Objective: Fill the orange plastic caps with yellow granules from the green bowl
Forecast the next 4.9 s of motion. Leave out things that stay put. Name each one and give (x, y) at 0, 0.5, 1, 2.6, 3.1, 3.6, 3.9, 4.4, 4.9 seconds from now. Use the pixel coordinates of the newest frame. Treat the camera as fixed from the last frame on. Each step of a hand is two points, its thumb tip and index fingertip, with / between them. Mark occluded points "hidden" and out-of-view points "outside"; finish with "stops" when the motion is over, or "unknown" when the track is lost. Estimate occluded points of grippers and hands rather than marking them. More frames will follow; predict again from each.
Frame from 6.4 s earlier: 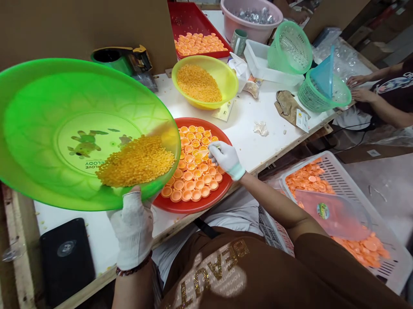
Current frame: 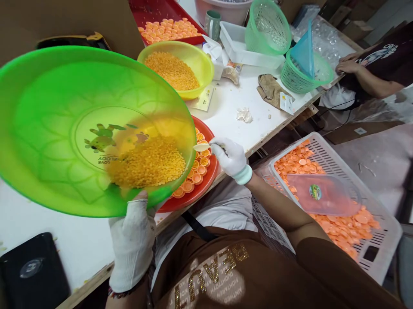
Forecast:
large green plastic bowl: (96, 132) (105, 141) (74, 142) (60, 148) (75, 151) (71, 147) (69, 144) (57, 156) (28, 158)
small white plastic spoon: (204, 147) (188, 158) (208, 162) (185, 161) (176, 164) (203, 168) (188, 159) (172, 165) (178, 165)
left hand: (149, 188)/(130, 172) (150, 192)/(130, 175) (132, 197)/(114, 182) (127, 205)/(100, 191) (136, 204)/(113, 188) unknown
right hand: (212, 147)/(208, 146) (197, 146)/(197, 149) (214, 159)/(211, 160) (193, 166)/(187, 164) (183, 153)/(183, 156) (207, 168)/(204, 169) (197, 162)/(191, 159) (177, 151)/(182, 155) (185, 170)/(182, 169)

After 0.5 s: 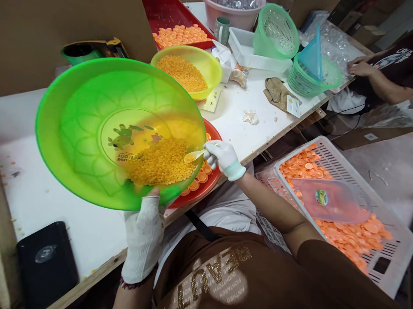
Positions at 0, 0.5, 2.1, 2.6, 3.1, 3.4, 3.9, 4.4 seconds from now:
large green plastic bowl: (121, 135) (95, 134) (83, 139) (95, 142) (92, 138) (91, 135) (80, 146) (55, 146)
small white plastic spoon: (196, 155) (215, 160) (193, 157) (183, 161) (210, 166) (196, 155) (180, 161) (186, 162)
left hand: (160, 185)/(141, 169) (143, 188)/(128, 174) (139, 196)/(114, 182) (146, 196)/(125, 180) unknown
right hand: (205, 144)/(205, 147) (221, 157)/(218, 159) (201, 162)/(195, 160) (191, 150)/(190, 153) (213, 165)/(210, 166) (205, 158)/(199, 156) (185, 148)/(190, 153) (192, 167)/(190, 166)

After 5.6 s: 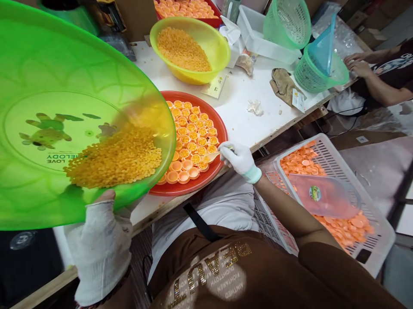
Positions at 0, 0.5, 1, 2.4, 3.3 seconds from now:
large green plastic bowl: (61, 116) (35, 123) (19, 120) outside outside
small white plastic spoon: (214, 154) (193, 145) (180, 140) (175, 132) (186, 127)
left hand: (124, 189)/(86, 167) (115, 194)/(85, 178) (107, 193)/(66, 175) (113, 186)/(76, 168) (101, 186)/(64, 172)
right hand: (221, 149)/(219, 150) (198, 144)/(196, 146) (185, 143)/(182, 141) (186, 137)/(179, 134) (191, 119)/(189, 123)

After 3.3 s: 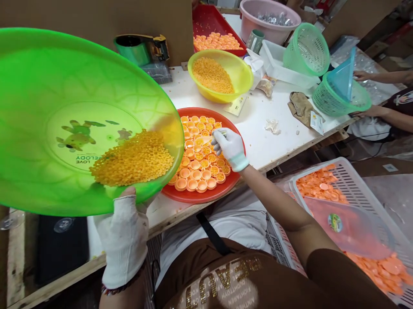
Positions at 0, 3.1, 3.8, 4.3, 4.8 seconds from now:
large green plastic bowl: (76, 122) (58, 135) (125, 134) (75, 131) (128, 132)
small white plastic spoon: (209, 139) (198, 157) (192, 159) (212, 168) (191, 161)
left hand: (140, 184)/(115, 169) (134, 191)/(109, 176) (160, 187)/(140, 171) (139, 193)/(113, 176) (163, 191)/(147, 176)
right hand: (215, 132)/(212, 136) (204, 161)/(200, 161) (203, 149)/(203, 152) (218, 171)/(215, 171) (199, 155)/(196, 158)

